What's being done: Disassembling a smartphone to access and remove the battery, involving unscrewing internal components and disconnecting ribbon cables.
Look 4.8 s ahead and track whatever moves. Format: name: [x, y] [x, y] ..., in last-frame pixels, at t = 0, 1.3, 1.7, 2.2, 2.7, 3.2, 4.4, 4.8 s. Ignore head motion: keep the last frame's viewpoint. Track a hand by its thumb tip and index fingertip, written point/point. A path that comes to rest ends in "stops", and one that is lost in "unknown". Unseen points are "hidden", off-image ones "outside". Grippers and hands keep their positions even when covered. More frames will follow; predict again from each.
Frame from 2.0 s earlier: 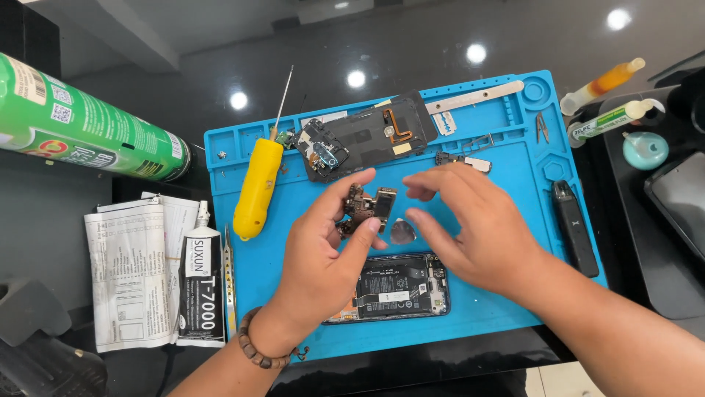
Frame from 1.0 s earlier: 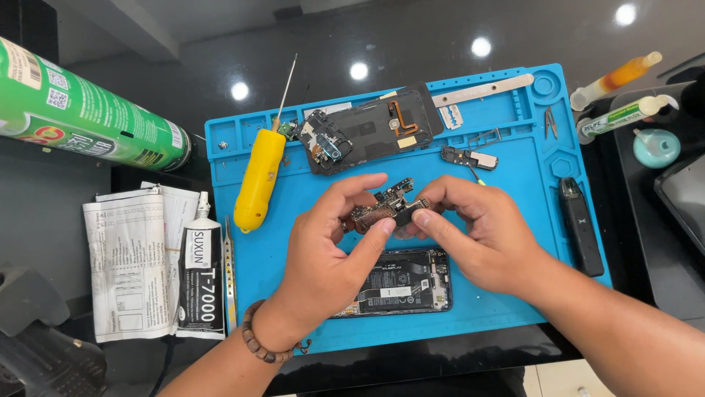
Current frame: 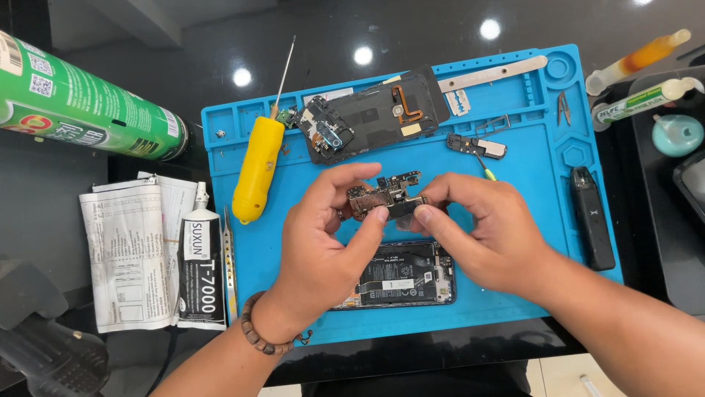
phone motherboard: [387, 198] [400, 199] [397, 204] [390, 211] [395, 216] [394, 217] [363, 204] [364, 222]
tiny camera module with flex connector: hidden hidden hidden hidden hidden hidden [429, 197] [406, 210]
left hand: [381, 211]/[379, 172] [379, 213]/[373, 193] [378, 214]/[374, 194] [379, 213]/[375, 206] [384, 213]/[379, 212] [390, 217]/[376, 200] [357, 199]/[361, 178] [371, 213]/[387, 228]
right hand: [421, 209]/[424, 220] [431, 201]/[427, 209] [431, 197]/[447, 162] [420, 204]/[411, 203] [421, 204]/[422, 204] [429, 201]/[425, 207] [438, 189]/[433, 200] [424, 215]/[418, 221]

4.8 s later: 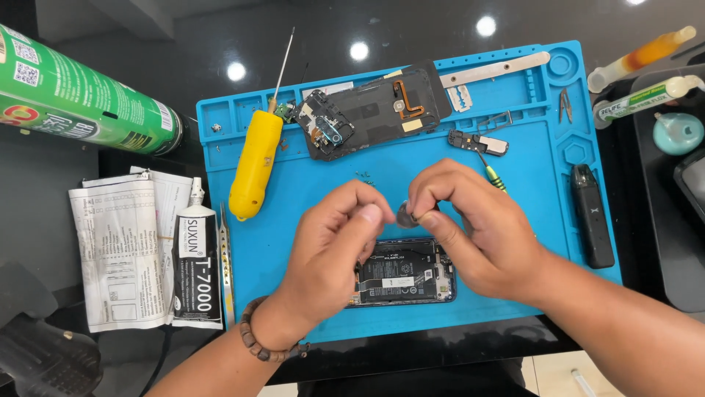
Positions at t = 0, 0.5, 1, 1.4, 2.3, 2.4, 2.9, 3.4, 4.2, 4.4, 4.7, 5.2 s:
phone motherboard: [366, 219] [368, 242] [365, 245] [363, 245] [339, 222] [345, 225] [331, 217] [319, 187] [338, 194] [358, 195] [381, 192] [393, 182]
tiny camera module with flex connector: [410, 207] [408, 224] [407, 227] [407, 230] [383, 200] [389, 204] [417, 186] [412, 180] [370, 127] stops
left hand: [374, 210]/[389, 226] [404, 230]/[404, 230] [400, 236]/[394, 245] [396, 239]/[388, 247] [374, 206]/[371, 217] [381, 210]/[378, 221] [324, 169]/[343, 167] [314, 188]/[303, 147] [326, 185]/[316, 149] [350, 198]/[340, 161] [343, 198]/[354, 162] [387, 204]/[384, 171]
right hand: [429, 213]/[422, 218] [424, 219]/[421, 220] [417, 225]/[412, 227] [419, 217]/[414, 225] [429, 200]/[417, 180] [412, 226]/[405, 188] [425, 191]/[424, 184] [418, 187]/[415, 187] [373, 164]/[361, 157] [387, 207]/[379, 187] [408, 180]/[399, 186] [416, 192]/[409, 183]

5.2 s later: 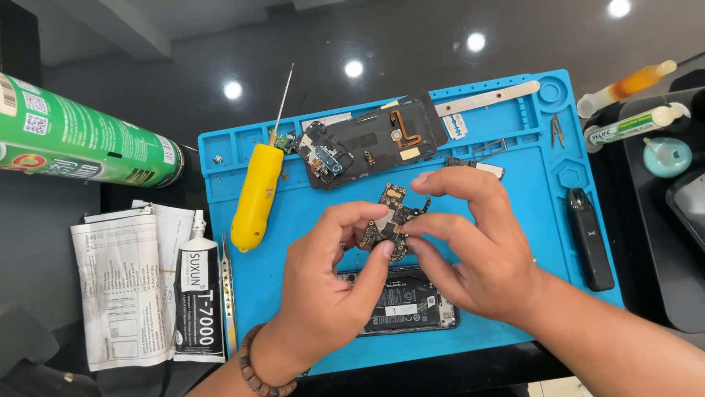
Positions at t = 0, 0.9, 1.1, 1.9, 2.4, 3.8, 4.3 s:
phone motherboard: [393, 224] [403, 224] [397, 229] [349, 205] [319, 194] [388, 226] [387, 231]
tiny camera module with flex connector: hidden hidden hidden [427, 198] hidden [351, 161] [351, 161]
left hand: [388, 246]/[383, 213] [396, 255]/[405, 235] [394, 254]/[392, 227] [353, 228]/[326, 186] [310, 217]/[295, 173] [376, 241]/[375, 238] [387, 253]/[380, 245]
right hand: [416, 234]/[409, 225] [416, 233]/[418, 235] [417, 235]/[420, 237] [433, 203]/[437, 207] [365, 163]/[358, 164] [420, 235]/[421, 209] [412, 242]/[411, 232]

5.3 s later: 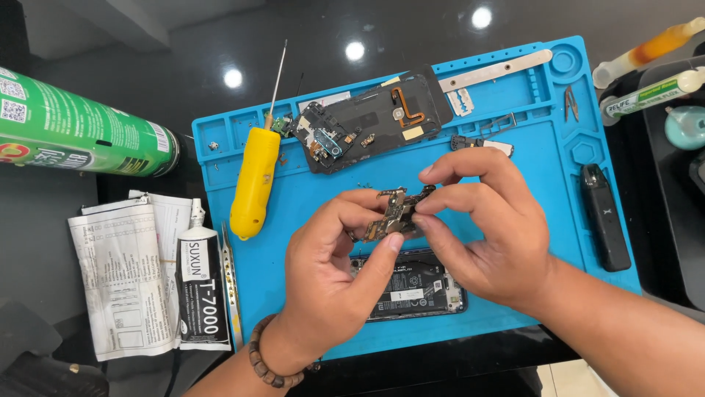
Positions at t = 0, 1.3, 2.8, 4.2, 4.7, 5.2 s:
phone motherboard: [397, 213] [412, 224] [428, 239] [425, 229] [417, 224] [414, 222]
left hand: [395, 240]/[382, 234] [413, 250]/[396, 240] [427, 274]/[414, 255] [419, 261]/[410, 248] [412, 253]/[405, 246] [413, 253]/[404, 240]
right hand: [424, 213]/[426, 210] [433, 232]/[460, 252] [452, 234]/[498, 251] [440, 236]/[474, 252] [439, 236]/[477, 257] [438, 231]/[479, 244]

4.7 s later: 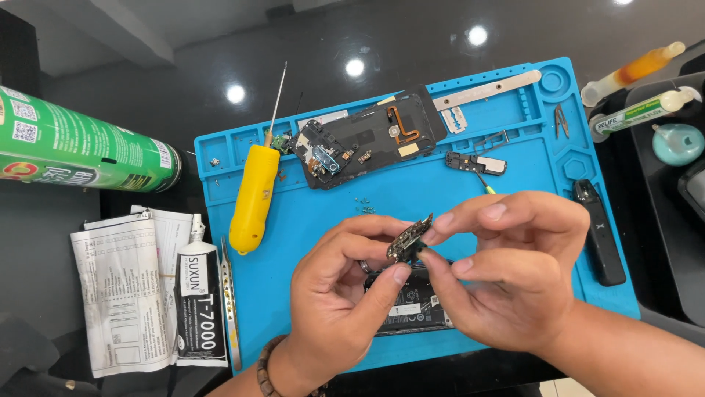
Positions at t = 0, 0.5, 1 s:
right hand: [431, 251]/[467, 272] [430, 246]/[468, 259] [431, 234]/[464, 243]

